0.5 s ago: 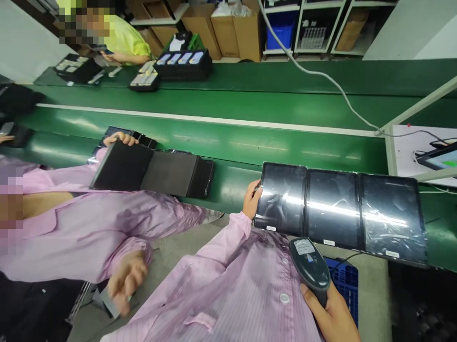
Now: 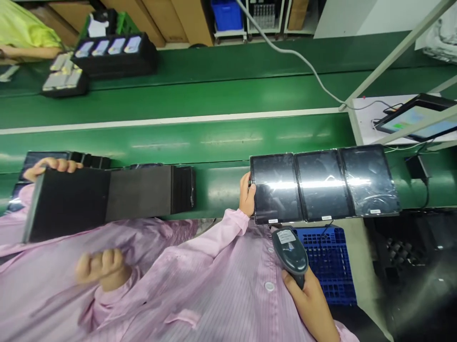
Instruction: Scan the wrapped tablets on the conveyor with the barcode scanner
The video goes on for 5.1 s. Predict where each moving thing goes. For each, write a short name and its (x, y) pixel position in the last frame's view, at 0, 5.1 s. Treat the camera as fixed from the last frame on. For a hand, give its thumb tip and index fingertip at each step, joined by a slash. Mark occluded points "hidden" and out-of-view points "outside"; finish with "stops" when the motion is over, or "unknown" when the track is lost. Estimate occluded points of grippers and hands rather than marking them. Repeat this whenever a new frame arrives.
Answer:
handheld barcode scanner: (290, 252) (403, 173)
tray of three wrapped tablets: (323, 185) (355, 193)
right hand: (286, 269)/(284, 252) (403, 184)/(385, 181)

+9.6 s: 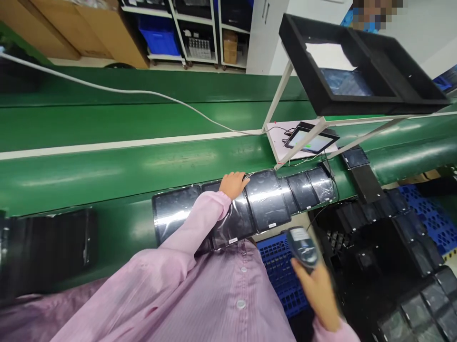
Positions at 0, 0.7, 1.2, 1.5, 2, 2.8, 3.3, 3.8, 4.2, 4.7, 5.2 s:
handheld barcode scanner: (303, 247) (283, 246) (284, 247) (281, 253) (246, 264) (244, 267) (240, 268) (242, 268) stops
left hand: (249, 180)/(245, 178) (248, 180)/(246, 176) (248, 180)/(246, 176) (247, 178)/(247, 175) (190, 182)/(188, 175) (159, 210)/(153, 199) (156, 213)/(153, 201) (154, 222)/(152, 209) (155, 223)/(153, 210) (154, 226)/(152, 212) (222, 245)/(233, 235)
right hand: (285, 259)/(288, 257) (275, 257)/(278, 266) (276, 258)/(278, 259) (270, 266)/(272, 268) (238, 281)/(240, 271) (235, 282)/(239, 274) (228, 285)/(233, 293) (229, 285)/(236, 280) (230, 286)/(238, 278) (229, 288)/(238, 286) (231, 289)/(238, 292)

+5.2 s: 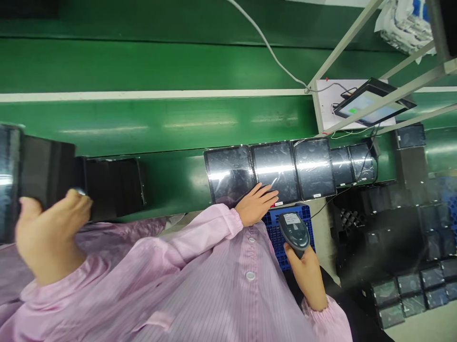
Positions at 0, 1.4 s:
handheld barcode scanner: (293, 231) (251, 238)
left hand: (270, 206)/(279, 199) (208, 193)/(210, 180)
right hand: (286, 242)/(287, 245) (244, 256)/(247, 244)

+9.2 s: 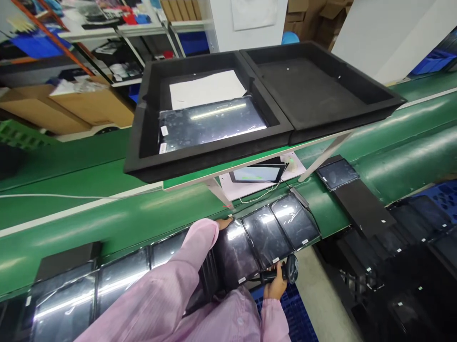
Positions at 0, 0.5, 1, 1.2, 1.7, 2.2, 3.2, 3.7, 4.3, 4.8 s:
handheld barcode scanner: (289, 270) (299, 274) (258, 293) (230, 305) outside outside outside outside outside outside
right hand: (278, 262)/(281, 262) (287, 264)/(292, 266) unknown

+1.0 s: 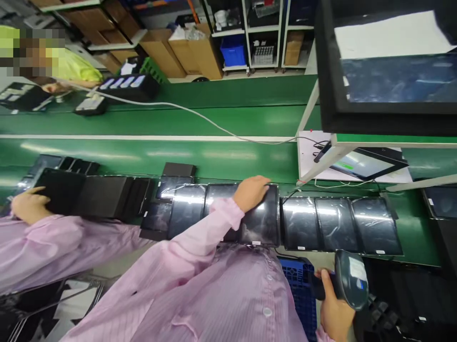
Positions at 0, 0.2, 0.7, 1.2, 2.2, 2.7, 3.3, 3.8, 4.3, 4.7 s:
handheld barcode scanner: (330, 267) (315, 263) (257, 273) (257, 270) (216, 266) (218, 265) (175, 268) stops
left hand: (265, 188)/(268, 185) (207, 195)/(211, 191) (194, 208)/(197, 199) (193, 208)/(197, 199) (172, 209)/(176, 199) (173, 215)/(178, 208) (170, 213)/(178, 208) stops

